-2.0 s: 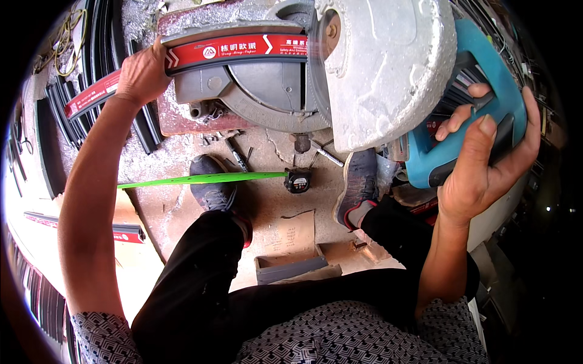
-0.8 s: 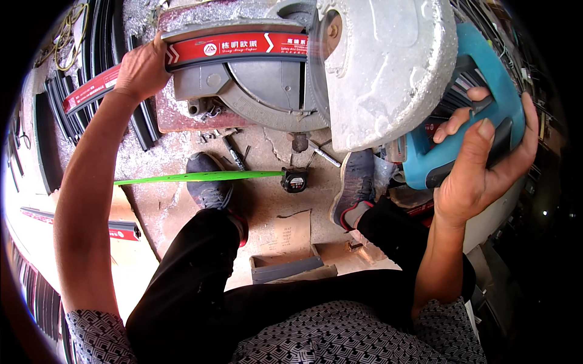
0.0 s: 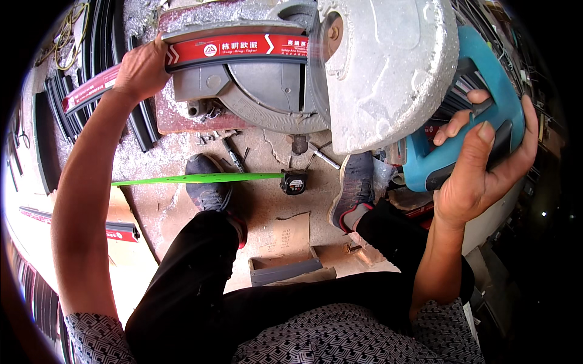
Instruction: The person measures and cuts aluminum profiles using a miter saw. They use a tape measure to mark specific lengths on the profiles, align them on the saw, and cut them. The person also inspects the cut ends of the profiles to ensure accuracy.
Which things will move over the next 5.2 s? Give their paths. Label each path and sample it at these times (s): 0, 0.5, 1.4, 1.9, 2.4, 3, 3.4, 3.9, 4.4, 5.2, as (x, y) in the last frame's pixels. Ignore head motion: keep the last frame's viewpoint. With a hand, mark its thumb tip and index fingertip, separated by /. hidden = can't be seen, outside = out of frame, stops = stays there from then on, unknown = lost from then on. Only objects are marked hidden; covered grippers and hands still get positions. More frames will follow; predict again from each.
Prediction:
right hand: (483, 124)/(520, 96) (487, 124)/(522, 93) (486, 122)/(521, 93) (487, 121)/(520, 91) (488, 125)/(522, 94) (491, 119)/(524, 89) (497, 115)/(523, 82) (489, 121)/(523, 90) (485, 125)/(521, 94) unknown

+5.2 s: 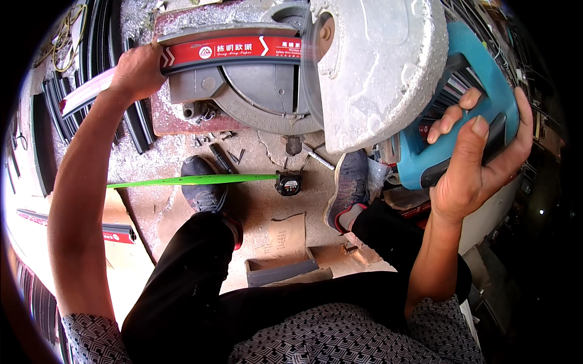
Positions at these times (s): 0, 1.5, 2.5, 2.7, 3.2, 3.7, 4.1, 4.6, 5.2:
miter saw with teal handle: hidden (388, 82) (386, 81) (387, 82) (387, 81) (385, 81) (385, 83) (381, 86) (417, 55)
short aluminum profile with red film: (182, 56) (182, 55) (182, 55) (182, 55) (182, 55) (182, 56) (183, 55) (181, 56) (170, 63)

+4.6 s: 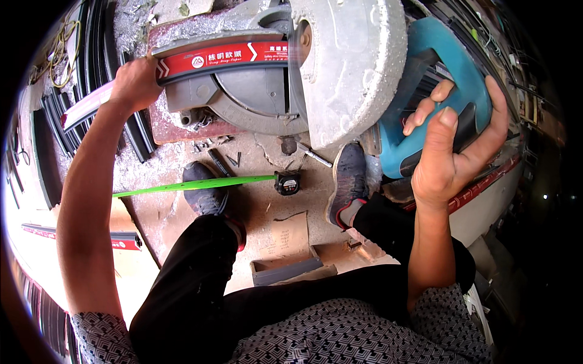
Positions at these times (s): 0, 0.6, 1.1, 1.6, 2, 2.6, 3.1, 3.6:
miter saw with teal handle: (363, 80) (392, 46) (395, 41) (391, 42) (389, 46) (384, 48) (376, 48) (372, 51)
short aluminum profile with red film: (176, 66) (165, 74) stops
left hand: (153, 82)/(150, 67) (147, 83)/(147, 69) (142, 85)/(145, 67) (141, 85)/(143, 66) (145, 86)/(145, 67) stops
right hand: (447, 109)/(486, 79) (419, 106)/(470, 77) (405, 111)/(456, 83) (403, 114)/(453, 86) (401, 117)/(450, 91) (394, 121)/(444, 94) (387, 125)/(435, 97) (384, 127)/(431, 102)

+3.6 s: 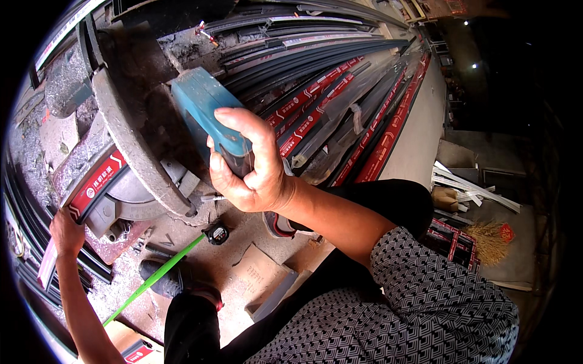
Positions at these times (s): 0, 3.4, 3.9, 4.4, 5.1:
miter saw with teal handle: (152, 123) hidden hidden hidden (114, 11)
short aluminum profile with red film: (80, 202) (141, 361) (149, 362) (150, 363) (160, 339)
left hand: (76, 222)/(67, 209) outside outside outside outside

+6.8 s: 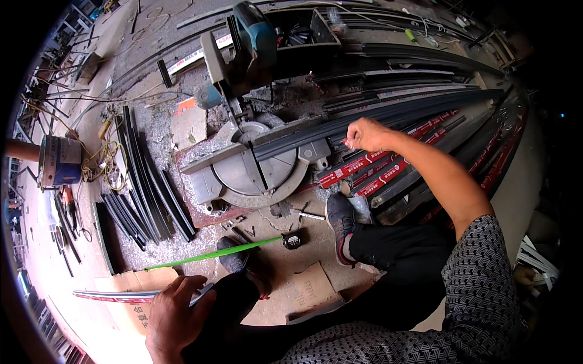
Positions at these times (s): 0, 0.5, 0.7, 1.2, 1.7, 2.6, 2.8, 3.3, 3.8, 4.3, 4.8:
long dark aluminum profile with red film: (387, 111) (387, 111) (387, 111) (387, 111) (385, 116) (398, 114) (393, 113) (400, 114) (431, 109) (461, 126) (443, 134)
left hand: (208, 296)/(201, 285) (208, 291)/(204, 282) (207, 291)/(204, 283) (218, 293)/(210, 285) (231, 291)/(223, 283) stops
right hand: (347, 138)/(347, 135) (357, 115)/(357, 115) (352, 156)/(353, 155) (339, 136)/(341, 120) (331, 134)/(332, 122) (374, 130)/(365, 116) (361, 133)/(351, 119) (376, 131)/(369, 117) (366, 146)/(364, 129) (377, 168)/(374, 156) (341, 183)/(342, 174)

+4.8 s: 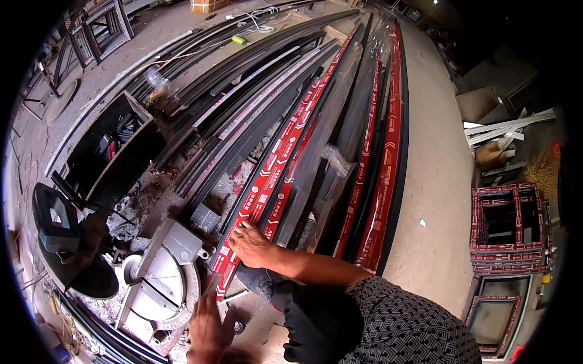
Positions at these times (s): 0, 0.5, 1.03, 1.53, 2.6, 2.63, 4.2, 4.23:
long dark aluminum profile with red film: (284, 159) (276, 189) (265, 218) (263, 223) (263, 231) (262, 230) (282, 196) (283, 194)
left hand: (232, 311)/(212, 293) (243, 287)/(233, 287) (243, 285)/(240, 290) (233, 270)/(244, 288) (232, 272)/(235, 277) (232, 272)/(236, 277) (250, 295)/(240, 288) (250, 295)/(239, 287)
right hand: (240, 251)/(235, 241) (246, 272)/(244, 267) (264, 207)/(282, 192) (265, 207)/(266, 210) (268, 204)/(264, 207) (268, 203)/(264, 206) (277, 192)/(272, 194) (278, 190)/(273, 192)

